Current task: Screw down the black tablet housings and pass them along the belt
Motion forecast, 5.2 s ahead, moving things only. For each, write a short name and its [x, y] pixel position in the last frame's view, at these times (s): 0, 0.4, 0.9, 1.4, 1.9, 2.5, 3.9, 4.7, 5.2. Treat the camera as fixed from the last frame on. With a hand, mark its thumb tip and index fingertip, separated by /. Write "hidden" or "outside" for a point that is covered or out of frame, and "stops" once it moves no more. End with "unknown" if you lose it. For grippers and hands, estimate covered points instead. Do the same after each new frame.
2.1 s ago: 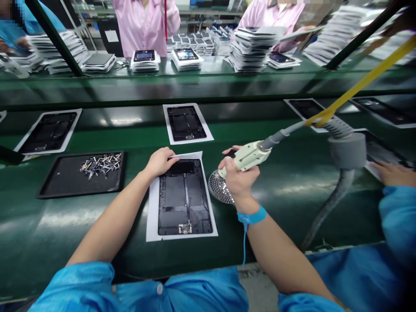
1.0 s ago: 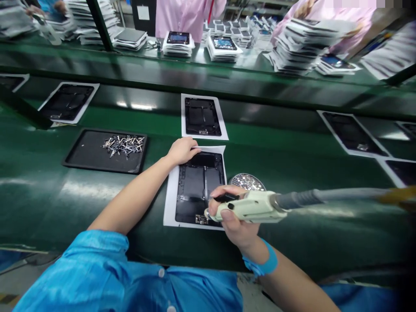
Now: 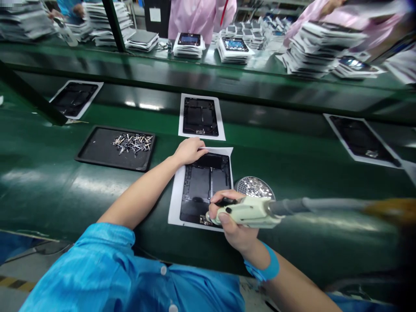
cream electric screwdriver: [248, 213] [299, 185] [296, 181] [290, 181] [288, 180] [294, 175] stops
black tablet housing on white sheet: [204, 188] [264, 211] [301, 195] [150, 97] [152, 85] stops
black tablet housing on white sheet: [201, 117] [201, 117] [201, 117] [201, 117] [196, 105] [229, 218] [215, 229] [214, 227] [208, 223]
left hand: [207, 150]/[203, 149] [187, 175]/[170, 174] [166, 150]/[163, 155] [114, 89]/[112, 92] [178, 129]/[180, 131] [202, 254]/[204, 250] [132, 153]/[129, 155] [176, 172]/[176, 172] [178, 171]/[176, 175]
right hand: [220, 212]/[222, 197] [264, 179]/[269, 172] [266, 176]/[271, 169] [262, 175]/[265, 168] [261, 175]/[265, 169] [268, 171]/[271, 165] [262, 172]/[265, 166] stops

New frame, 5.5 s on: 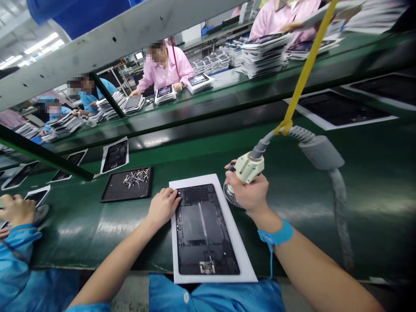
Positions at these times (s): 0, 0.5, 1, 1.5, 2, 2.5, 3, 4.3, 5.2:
cream electric screwdriver: [248, 168] [254, 167] [258, 164] [256, 164] [249, 167] [183, 172] stops
left hand: [179, 198]/[178, 196] [177, 184]/[178, 185] [178, 188]/[180, 186] [178, 188]/[181, 186] [177, 184]/[178, 187] [181, 184]/[180, 187] stops
right hand: [226, 173]/[229, 167] [231, 170]/[234, 164] [233, 167]/[239, 162] [233, 166]/[239, 161] [224, 168]/[230, 164] [168, 178]/[171, 172] [168, 176]/[170, 170] stops

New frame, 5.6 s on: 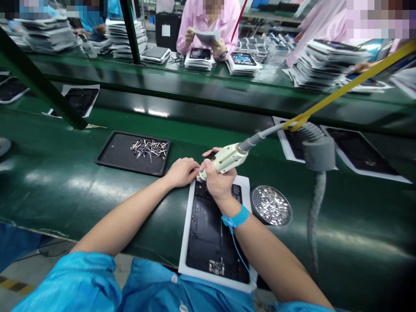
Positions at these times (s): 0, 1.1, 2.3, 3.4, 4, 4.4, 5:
cream electric screwdriver: [227, 159] [335, 178] [318, 175] [257, 206] [334, 192] [325, 184] [313, 181]
black tablet housing on white sheet: [215, 231] [216, 222] [216, 188] [212, 188] [215, 187] [203, 169] [197, 113]
left hand: [198, 170]/[197, 172] [214, 175]/[209, 171] [215, 150]/[211, 153] [215, 152]/[211, 153] [194, 172]/[183, 169] [180, 152]/[178, 156] [202, 119]/[199, 117]
right hand: [204, 160]/[212, 152] [301, 170]/[311, 163] [288, 167]/[297, 163] [230, 208]/[231, 195] [299, 184]/[302, 177] [296, 178]/[297, 172] [290, 177]/[292, 170]

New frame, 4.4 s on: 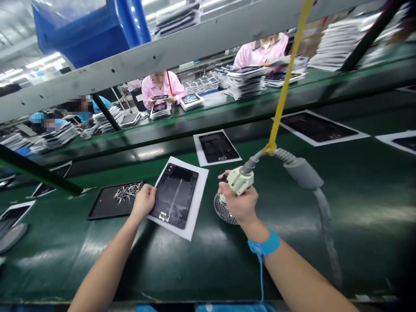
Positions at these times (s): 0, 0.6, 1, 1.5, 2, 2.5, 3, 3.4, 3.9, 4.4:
cream electric screwdriver: [239, 180] [232, 181] [227, 183] [234, 180] [239, 177] [240, 179] [237, 179] stops
black tablet housing on white sheet: [176, 196] [160, 155] [148, 159] stops
black tablet housing on white sheet: [217, 147] [217, 147] [213, 146] [208, 181] [199, 245] [195, 248] [193, 244] [193, 243] [192, 243] [189, 241]
left hand: [154, 188]/[154, 192] [167, 157]/[166, 155] [205, 164]/[205, 165] unknown

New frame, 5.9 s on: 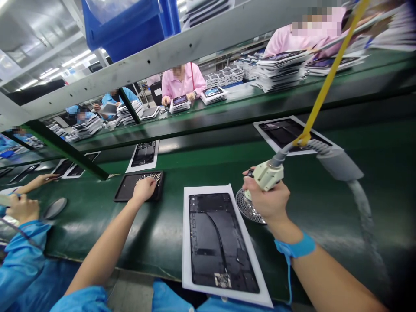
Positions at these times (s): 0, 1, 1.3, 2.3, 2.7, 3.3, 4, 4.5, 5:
cream electric screwdriver: [266, 176] [267, 175] [267, 176] [271, 169] [264, 166] [265, 165] [197, 177] [200, 175] [274, 170]
left hand: [155, 183]/[155, 186] [188, 197]/[191, 199] [190, 201]/[192, 201] [193, 200]/[194, 193] [191, 200]/[194, 193] [189, 199]/[194, 195] [193, 206]/[198, 196] [192, 206]/[196, 196] [211, 193]/[209, 193]
right hand: [243, 176]/[248, 172] [242, 177]/[247, 172] [242, 178]/[247, 173] [246, 170]/[251, 166] [241, 168]/[248, 163] [242, 166]/[249, 163] [183, 180]/[186, 174] [188, 178]/[192, 171] [248, 171]/[254, 164]

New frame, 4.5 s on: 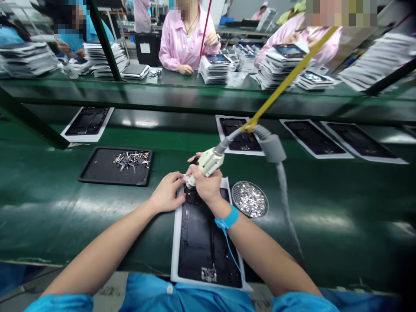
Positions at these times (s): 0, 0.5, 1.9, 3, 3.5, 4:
cream electric screwdriver: [208, 164] [292, 171] [276, 188] [249, 201] [281, 181] [284, 179]
black tablet housing on white sheet: [207, 236] [205, 230] [201, 197] [197, 195] [201, 193] [180, 154]
left hand: [184, 195]/[188, 184] [204, 182]/[201, 182] [197, 160]/[197, 162] [175, 171]/[173, 175] [172, 200]/[172, 206] [162, 150]/[159, 153]
right hand: [193, 165]/[197, 158] [262, 168]/[269, 162] [249, 185]/[254, 175] [228, 204]/[226, 193] [259, 178]/[259, 172] [261, 175]/[263, 170]

